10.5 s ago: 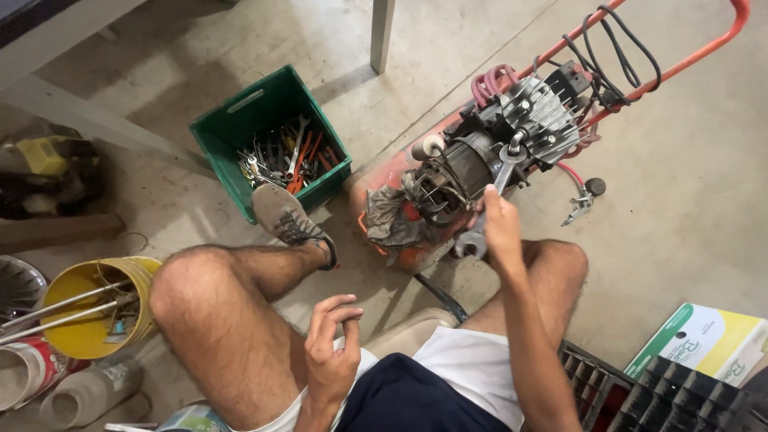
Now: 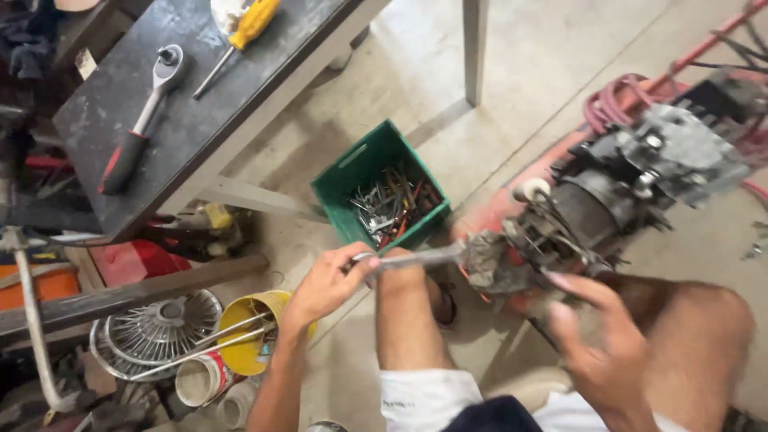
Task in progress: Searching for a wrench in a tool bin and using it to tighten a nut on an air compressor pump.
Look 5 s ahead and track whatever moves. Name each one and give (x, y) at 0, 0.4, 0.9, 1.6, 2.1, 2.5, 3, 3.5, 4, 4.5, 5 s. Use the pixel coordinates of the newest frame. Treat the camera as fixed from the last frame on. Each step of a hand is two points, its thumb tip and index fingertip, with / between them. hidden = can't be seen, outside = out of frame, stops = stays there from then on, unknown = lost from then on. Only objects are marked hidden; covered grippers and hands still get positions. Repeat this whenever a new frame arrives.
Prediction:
silver open-end wrench: (410, 258) (543, 325) (637, 297) (656, 273) (720, 289) (728, 280) (683, 268) (646, 269) (588, 227) (578, 229) (611, 277)
compressor pipe nut: hidden hidden (660, 198) (660, 198) (660, 198) (660, 198) (660, 198) (660, 198) (642, 187) (637, 193) (642, 194)
left hand: (373, 264)/(374, 270) (512, 355)/(516, 339) (585, 428)/(608, 394) (487, 364)/(487, 335) (488, 362)/(493, 346) (484, 359)/(489, 347) (488, 355)/(494, 344) (647, 236)/(644, 243) (604, 214)/(609, 218) (601, 211)/(606, 217) (631, 239)/(634, 267)
right hand: (534, 317)/(542, 278) (584, 349)/(603, 315) (646, 268)/(617, 262) (655, 239)/(630, 242) (767, 301)/(731, 274) outside/(746, 274) (716, 295)/(706, 261) (687, 279)/(662, 256) (579, 318)/(605, 285) (639, 300)/(649, 283) (636, 303)/(664, 281)

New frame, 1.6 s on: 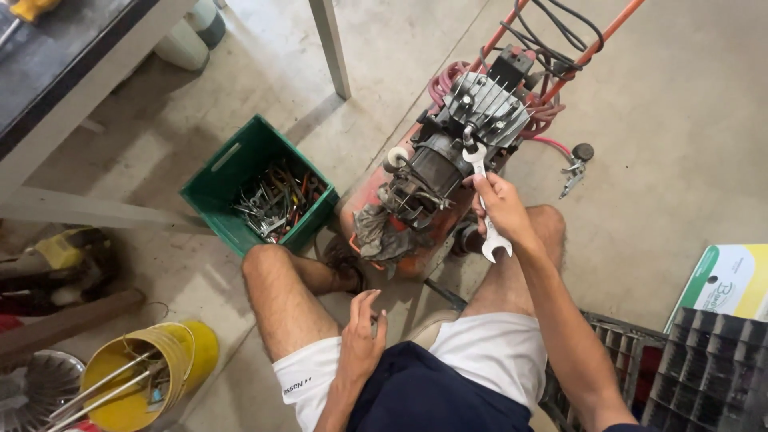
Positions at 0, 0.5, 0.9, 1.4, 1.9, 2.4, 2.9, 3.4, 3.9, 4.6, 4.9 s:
silver open-end wrench: (486, 204) (524, 204) (525, 195) (496, 193) (475, 199) (439, 182) (433, 186) (459, 215) (458, 241) (479, 195) (470, 195)
compressor pipe nut: (470, 143) (470, 143) (470, 143) (470, 143) (470, 143) (462, 139) (461, 145) (462, 144) (462, 144) (454, 151) (449, 145)
left hand: (383, 316)/(378, 291) (384, 314)/(386, 299) (381, 313)/(384, 303) (383, 309)/(387, 299) (473, 176)/(476, 184) (447, 169)/(452, 173) (444, 167)/(451, 172) (465, 182)/(473, 204) (397, 213)/(426, 236) (359, 271)/(376, 272) (359, 271)/(377, 272)
right hand: (479, 177)/(466, 185) (547, 203)/(529, 193) (547, 201)/(536, 189) (516, 204)/(511, 185) (488, 191)/(481, 186) (440, 252)/(452, 220) (481, 228)/(484, 214) (479, 231)/(493, 209) (479, 265)/(464, 244) (485, 209)/(479, 199) (469, 203)/(462, 196)

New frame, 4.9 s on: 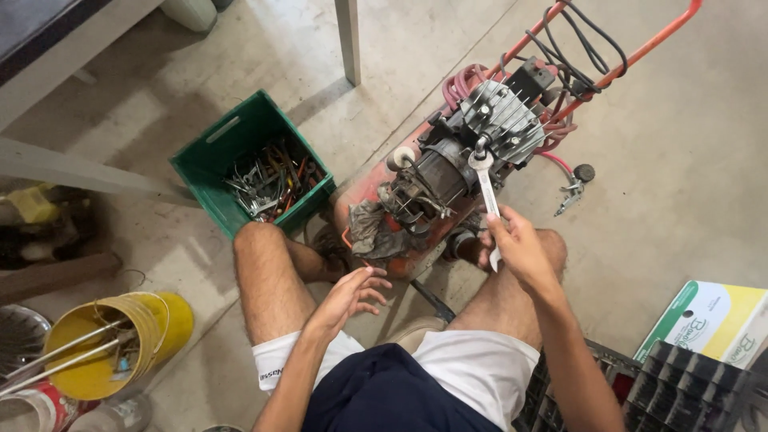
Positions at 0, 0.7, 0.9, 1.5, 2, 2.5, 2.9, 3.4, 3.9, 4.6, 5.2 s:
silver open-end wrench: (492, 209) (439, 193) (432, 182) (475, 239) (505, 270) (493, 264) (478, 253) (468, 250) (499, 256) (459, 213) (437, 191)
compressor pipe nut: (480, 155) (474, 150) (479, 151) (491, 149) (489, 152) (481, 155) (493, 159) (492, 152) (494, 154) (502, 157) (483, 164)
left hand: (368, 269)/(384, 272) (363, 265)/(379, 266) (360, 262)/(376, 262) (432, 209)/(434, 199) (498, 159)/(483, 158) (487, 163)/(476, 162) (501, 169)/(487, 170) (497, 162)/(484, 158) (486, 170)/(471, 155) (397, 231)/(400, 231) (300, 274)/(283, 257)
right hand: (491, 217)/(483, 208) (424, 190)/(422, 188) (403, 177)/(408, 178) (466, 247)/(458, 242) (508, 270)/(500, 259) (494, 249)/(493, 243) (478, 242)/(480, 229) (471, 234)/(466, 223) (500, 243)/(495, 231) (456, 197)/(456, 197) (446, 182)/(448, 178)

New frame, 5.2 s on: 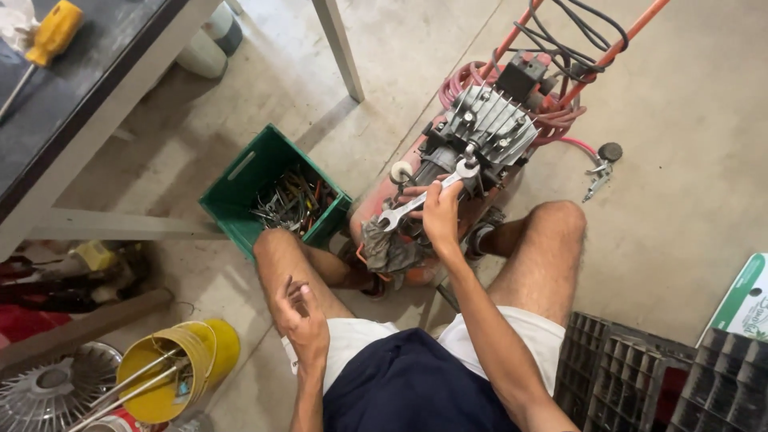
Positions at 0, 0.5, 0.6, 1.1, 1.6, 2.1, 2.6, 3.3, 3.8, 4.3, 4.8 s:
silver open-end wrench: (428, 194) (435, 208) (441, 210) (479, 231) (417, 195) (435, 205) (454, 230) (417, 191) (424, 182) (484, 216) (433, 225)
left hand: (308, 290)/(291, 276) (311, 288)/(296, 275) (312, 288)/(297, 274) (311, 288)/(297, 275) (309, 284)/(296, 272) (310, 283)/(297, 271) (312, 282)/(299, 271) (312, 282)/(299, 271) (314, 282)/(301, 271) (315, 281)/(303, 270) (320, 279)/(309, 268)
right hand: (435, 185)/(438, 180) (442, 188)/(439, 184) (446, 189)/(440, 184) (471, 201)/(460, 204) (431, 181)/(430, 179) (446, 180)/(437, 179) (459, 196)/(448, 194) (434, 177)/(430, 175) (441, 167)/(438, 164) (472, 176)/(454, 179) (448, 196)/(438, 196)

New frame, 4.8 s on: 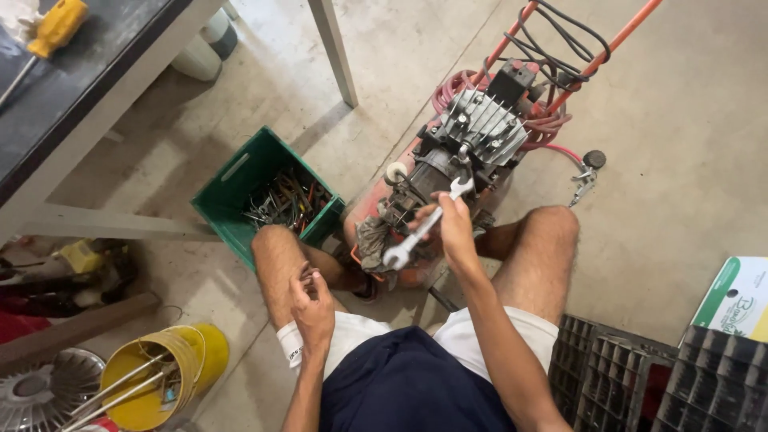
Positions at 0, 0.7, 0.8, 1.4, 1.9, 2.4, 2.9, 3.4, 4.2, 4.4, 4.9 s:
silver open-end wrench: (430, 222) (424, 192) (436, 206) (415, 205) (413, 186) (423, 189) (474, 216) (415, 192) (415, 176) (418, 172) (451, 208)
right hand: (445, 193)/(434, 194) (448, 168)/(434, 173) (450, 173)/(439, 177) (437, 181)/(423, 187) (436, 169)/(421, 173) (445, 166)/(430, 171) (469, 179)/(449, 189) (437, 175)/(420, 177) (440, 163)/(424, 162) (442, 161)/(426, 159) (459, 171)/(443, 176)

